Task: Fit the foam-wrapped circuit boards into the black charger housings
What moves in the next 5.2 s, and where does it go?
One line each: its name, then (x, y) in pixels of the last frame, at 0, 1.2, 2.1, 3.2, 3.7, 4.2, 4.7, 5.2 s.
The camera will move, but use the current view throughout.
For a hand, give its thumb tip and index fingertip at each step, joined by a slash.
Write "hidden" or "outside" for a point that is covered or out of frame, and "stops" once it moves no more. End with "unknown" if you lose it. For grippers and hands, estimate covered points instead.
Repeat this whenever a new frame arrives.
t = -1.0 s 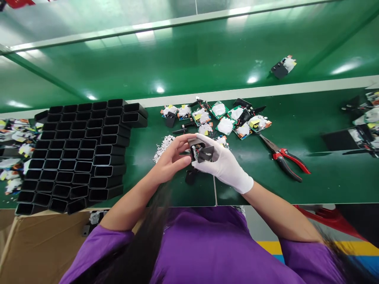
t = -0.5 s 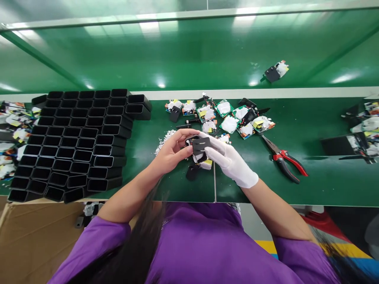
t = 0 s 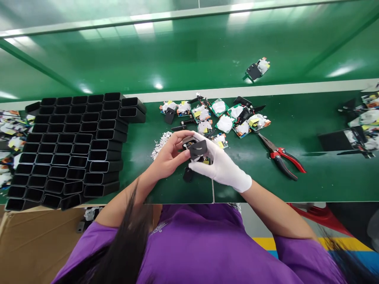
black charger housing: (193, 148) (178, 150) (91, 136) (165, 57) (105, 72) stops
foam-wrapped circuit board with plug cap: (258, 69) (258, 69) (200, 74) (264, 133) (231, 159) (207, 157) (212, 156) (221, 140)
black charger housing: (131, 114) (131, 114) (131, 114) (131, 114) (131, 114) (140, 114) (141, 118) (185, 142)
left hand: (190, 150)/(194, 135) (185, 147)/(189, 132) (143, 122)/(159, 124) (171, 56)/(168, 57) (129, 96)/(124, 86) (154, 115)/(131, 99) (150, 125)/(144, 110) (192, 154)/(184, 129)
right hand: (190, 162)/(187, 131) (184, 150)/(181, 124) (195, 87)/(195, 66) (261, 145)/(263, 118) (240, 150)/(228, 156) (215, 154)/(206, 146) (226, 154)/(214, 149) (223, 158)/(218, 106)

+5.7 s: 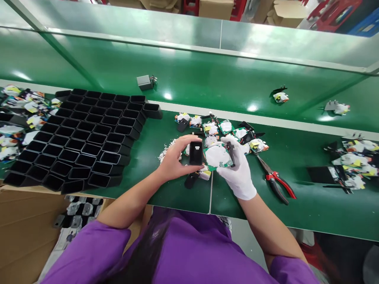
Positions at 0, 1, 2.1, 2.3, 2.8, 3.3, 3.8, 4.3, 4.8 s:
foam-wrapped circuit board with plug cap: (218, 155) (208, 162) (206, 164) (206, 163) (205, 161) (205, 159) (205, 163) stops
black charger housing: (196, 153) (196, 157) (197, 158) (197, 157) (196, 156) (198, 155) (202, 157) (207, 152) (203, 153)
left hand: (204, 167)/(201, 142) (202, 168)/(211, 146) (203, 170)/(209, 147) (202, 167)/(208, 146) (198, 165)/(208, 145) (200, 167)/(204, 144) (204, 169)/(209, 147) (202, 163)/(206, 138) (202, 158)/(204, 139)
right hand: (214, 168)/(220, 140) (202, 170)/(207, 151) (206, 168)/(206, 151) (206, 166)/(205, 149) (207, 164)/(206, 148) (194, 172)/(206, 136) (198, 167)/(200, 142) (195, 168)/(202, 135) (192, 166)/(200, 136)

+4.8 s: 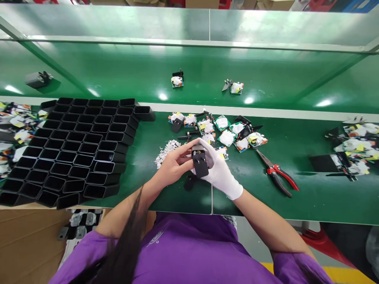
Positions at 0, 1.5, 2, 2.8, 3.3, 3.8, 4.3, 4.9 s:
foam-wrapped circuit board with plug cap: (200, 163) (154, 132) (145, 126) (171, 135) (183, 150) (170, 146) (180, 149) (214, 157)
black charger housing: (198, 155) (163, 129) (157, 126) (182, 139) (196, 158) (180, 153) (195, 152) (202, 160)
foam-wrapped circuit board with plug cap: (177, 80) (184, 65) (195, 81) (274, 122) (263, 129) stops
foam-wrapped circuit board with plug cap: (236, 88) (236, 88) (185, 82) (293, 127) (272, 128) stops
left hand: (198, 160)/(199, 139) (149, 127)/(162, 124) (141, 124)/(151, 117) (176, 129)/(181, 129) (189, 143)/(200, 148) (178, 147)/(192, 151) (184, 141)/(196, 140) (206, 177)/(205, 150)
right hand: (189, 169)/(195, 136) (178, 73)/(179, 71) (191, 92)/(193, 83) (276, 130)/(283, 116) (192, 175)/(191, 139) (190, 179)/(192, 144) (192, 171)/(200, 136) (209, 149)/(206, 146)

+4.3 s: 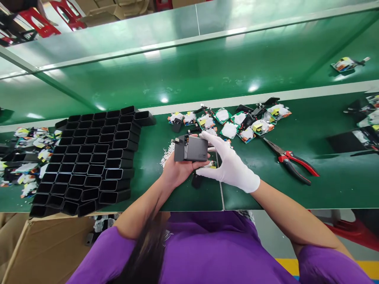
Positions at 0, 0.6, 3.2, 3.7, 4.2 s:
foam-wrapped circuit board with plug cap: (181, 148) (216, 151) hidden hidden (205, 137)
black charger housing: (197, 149) (205, 156) hidden hidden (189, 152)
left hand: (184, 139)/(197, 136) (212, 172)/(207, 146) unknown
right hand: (197, 168)/(199, 131) (210, 144)/(207, 141) unknown

